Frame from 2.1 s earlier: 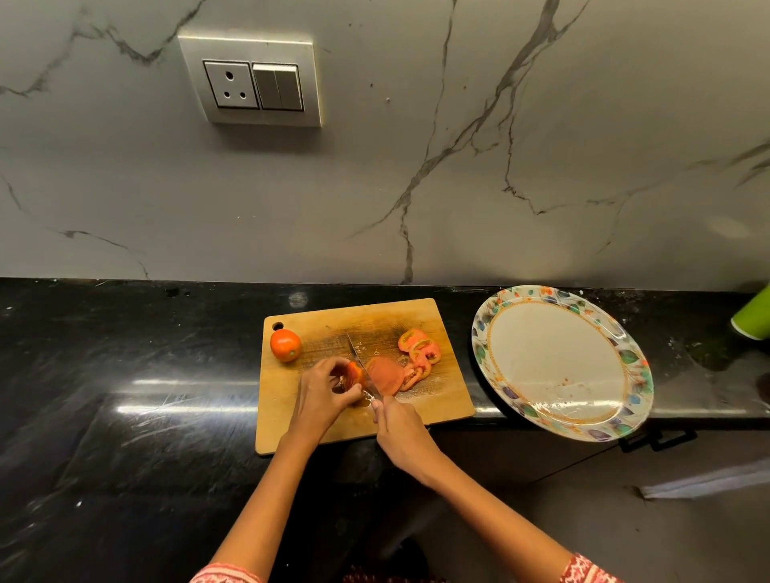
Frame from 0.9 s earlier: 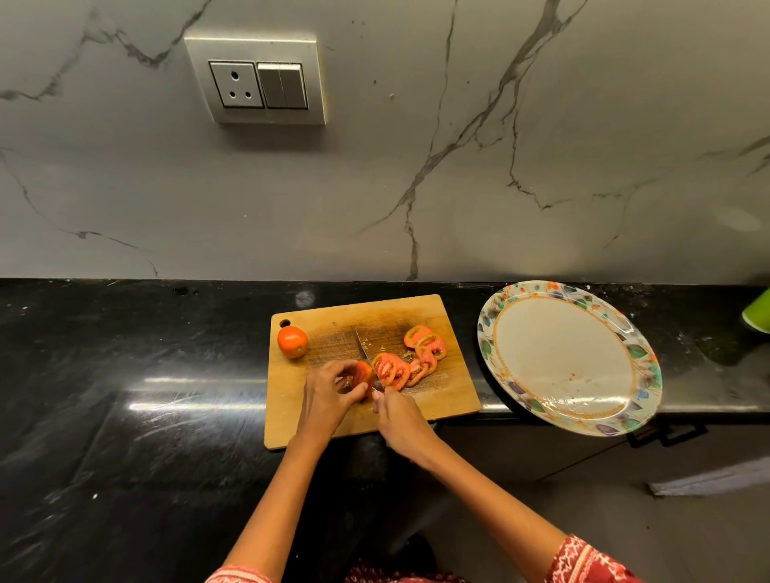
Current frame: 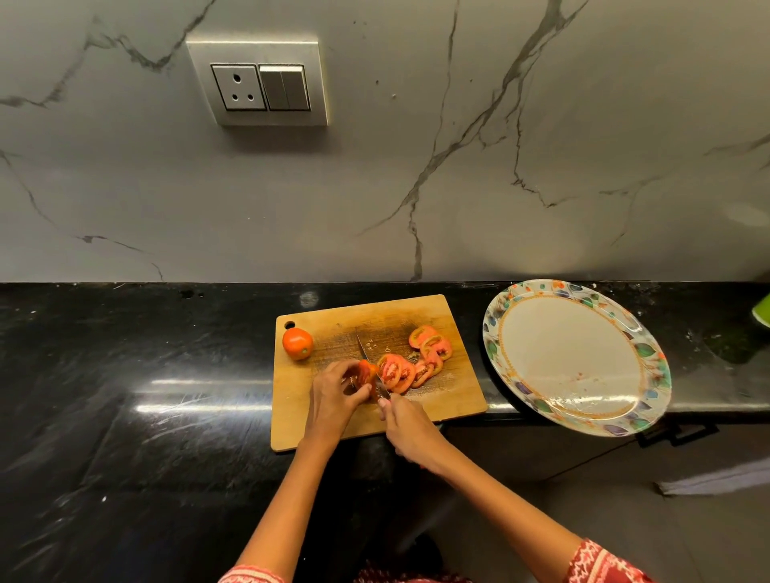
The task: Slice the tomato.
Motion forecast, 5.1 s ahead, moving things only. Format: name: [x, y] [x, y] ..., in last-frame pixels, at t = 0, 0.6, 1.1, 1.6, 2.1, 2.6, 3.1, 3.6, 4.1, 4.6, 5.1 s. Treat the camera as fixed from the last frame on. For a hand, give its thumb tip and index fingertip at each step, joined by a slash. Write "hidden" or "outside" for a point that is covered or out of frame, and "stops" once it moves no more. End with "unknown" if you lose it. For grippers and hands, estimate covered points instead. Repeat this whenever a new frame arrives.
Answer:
red-handled knife: [377, 379] [370, 379] [371, 380] [371, 384] [373, 380] [368, 383] stops
left hand: [371, 388]/[364, 364] [368, 376]/[359, 358] [365, 379]/[361, 357] [357, 377]/[357, 358] [366, 369]/[354, 348] [363, 369]/[357, 355] [353, 368]/[346, 366] [362, 382]/[362, 377] stops
right hand: [379, 396]/[381, 412] [375, 394]/[378, 405] [374, 393]/[379, 400] [379, 398]/[382, 403] [377, 395]/[380, 403] [373, 400]/[375, 404] [371, 404]/[374, 406] [374, 407]/[377, 408] [378, 414]/[381, 411] [378, 414]/[381, 410] [382, 408]/[382, 403]

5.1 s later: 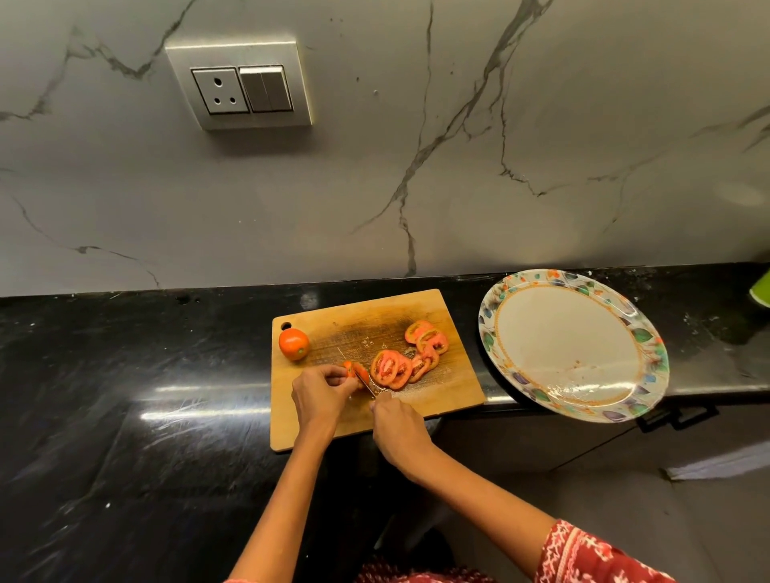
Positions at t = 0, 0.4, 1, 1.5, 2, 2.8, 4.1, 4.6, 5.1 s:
red-handled knife: [365, 386] [369, 389] [378, 372] [381, 378] [400, 361] [403, 362] [386, 347] [380, 352] [387, 380]
partly sliced tomato: [355, 374] [356, 372] [361, 363] [364, 364] [368, 363] [356, 383] [364, 383] [372, 387] [374, 384]
left hand: [355, 379]/[353, 374] [356, 377]/[355, 372] [359, 363]/[350, 349] [365, 375]/[371, 347] [370, 382]/[372, 334] [332, 371]/[341, 369] [362, 402]/[362, 386] [379, 417]/[371, 363] [387, 410]/[371, 363]
right hand: [379, 404]/[380, 399] [386, 404]/[385, 398] [383, 385]/[386, 411] [384, 381]/[393, 400] [401, 372]/[405, 392] [407, 376]/[408, 396] [383, 370]/[379, 364] [379, 372]/[375, 367] [391, 395]/[389, 413]

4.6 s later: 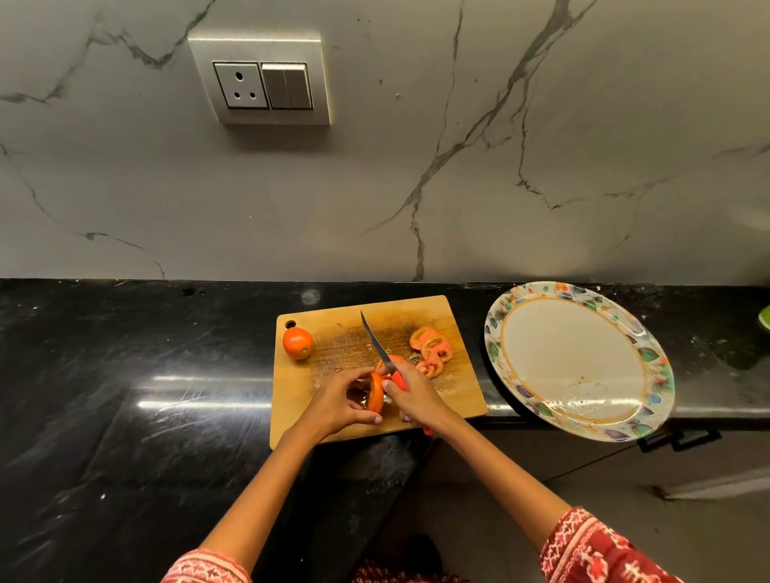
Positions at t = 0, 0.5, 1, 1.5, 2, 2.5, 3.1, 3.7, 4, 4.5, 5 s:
red-handled knife: [385, 357] [390, 386] [388, 386] [386, 381] [386, 379] [381, 380] [376, 371] stops
partly sliced tomato: [374, 392] [377, 389] [378, 390] [375, 389] [370, 387] [365, 385] [362, 371] [369, 376] stops
left hand: [380, 422]/[375, 367] [389, 416]/[375, 367] [388, 413]/[375, 370] [384, 411]/[370, 370] [379, 402]/[365, 367] [374, 386]/[362, 361] [365, 376]/[359, 346] [372, 380]/[361, 353] [377, 383]/[368, 358] stops
right hand: [383, 377]/[379, 372] [394, 402]/[391, 419] [394, 401]/[390, 414] [392, 392]/[390, 411] [395, 392]/[397, 416] [390, 393]/[387, 415] [383, 386]/[382, 407] [386, 390]/[385, 406] [387, 385]/[387, 396] [387, 395]/[386, 414] [385, 385]/[386, 405]

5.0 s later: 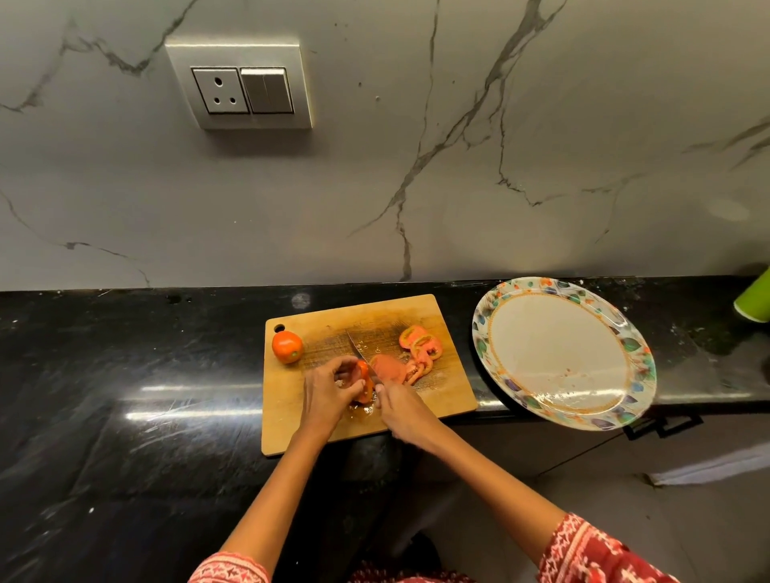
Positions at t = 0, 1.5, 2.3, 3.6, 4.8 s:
red-handled knife: [369, 373] [359, 402] [391, 387] [367, 410] [365, 408]
partly sliced tomato: [361, 381] [336, 382] [344, 383] [333, 391] [333, 388]
left hand: [365, 384]/[359, 359] [325, 360]/[317, 358] [331, 384]/[336, 358] [342, 404]/[327, 378] [345, 403]/[332, 376]
right hand: [376, 384]/[377, 404] [369, 417]/[370, 417] [398, 404]/[399, 415] [377, 428]/[380, 433] [381, 431]/[382, 431]

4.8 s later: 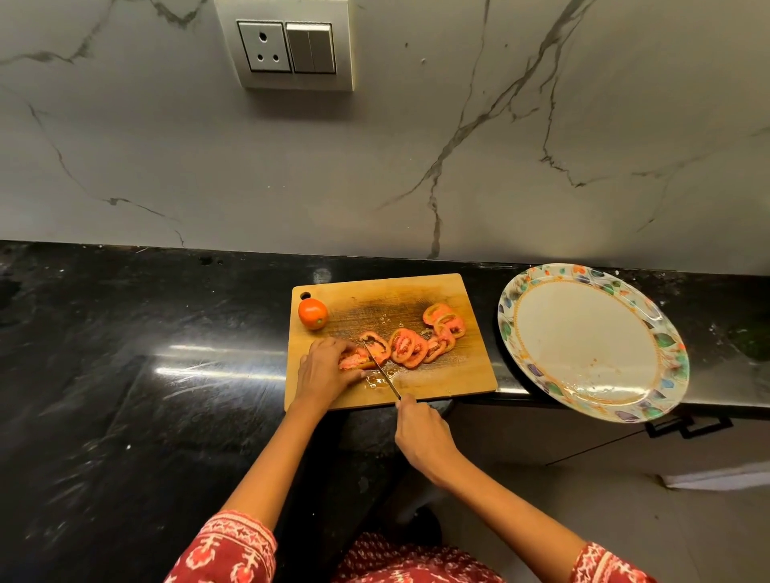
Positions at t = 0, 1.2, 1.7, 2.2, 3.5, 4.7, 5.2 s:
red-handled knife: [386, 379] [384, 376] [387, 382] [418, 326] [453, 310] [422, 297] [385, 299]
partly sliced tomato: [355, 357] [353, 356] [347, 351] [356, 354] [392, 336] [395, 328] [389, 331]
pile of tomato slices: [426, 338] [426, 338] [426, 338] [426, 338] [428, 331] [423, 326] [423, 318]
left hand: [366, 372]/[354, 345] [362, 358]/[349, 339] [353, 350]/[342, 337] [346, 361]/[345, 335] [391, 357]/[379, 304] [346, 344]/[334, 313] [322, 341]/[300, 307]
right hand: [400, 401]/[401, 402] [401, 398]/[400, 383] [405, 405]/[407, 400] [422, 351]/[423, 353] [437, 349]/[454, 310] [423, 325]/[423, 319] [392, 318]/[384, 315]

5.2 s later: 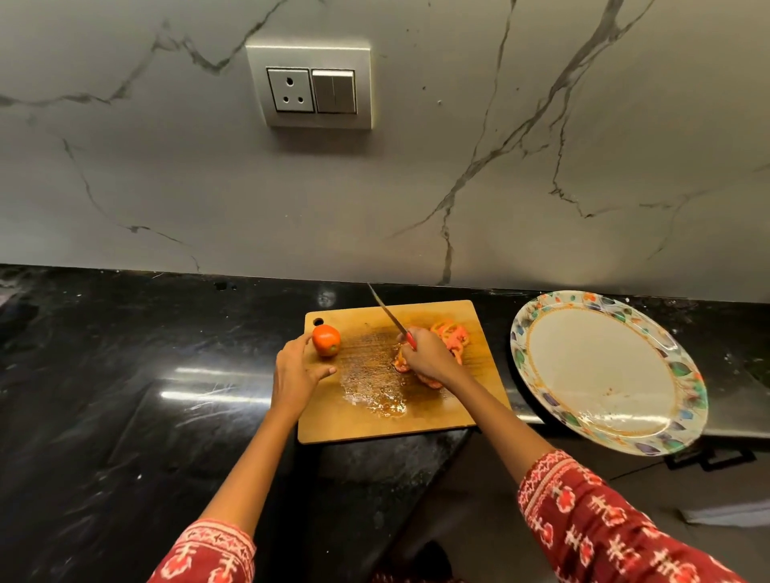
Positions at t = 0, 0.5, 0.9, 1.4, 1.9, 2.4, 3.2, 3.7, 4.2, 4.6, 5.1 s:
red-handled knife: [398, 326] [408, 337] [393, 340] [384, 349] [375, 355] [383, 378] [376, 379] [378, 375] [382, 386] [390, 402] [385, 386]
small whole tomato: [326, 340] [329, 347] [352, 362] [362, 373] stops
left hand: [336, 368]/[314, 333] [330, 369]/[332, 326] [375, 381]/[359, 349] [371, 392]/[359, 353] [376, 394]/[364, 361] [372, 390]/[359, 356] [368, 395]/[357, 363] stops
right hand: [405, 346]/[398, 342] [410, 360]/[405, 357] [392, 365]/[386, 357] [385, 372]/[375, 365] [380, 367]/[378, 371] [394, 393]/[394, 408] [390, 396]/[389, 393] [390, 393]/[391, 392] [393, 406]/[392, 408] [402, 422]/[403, 426] [393, 399]/[394, 394]

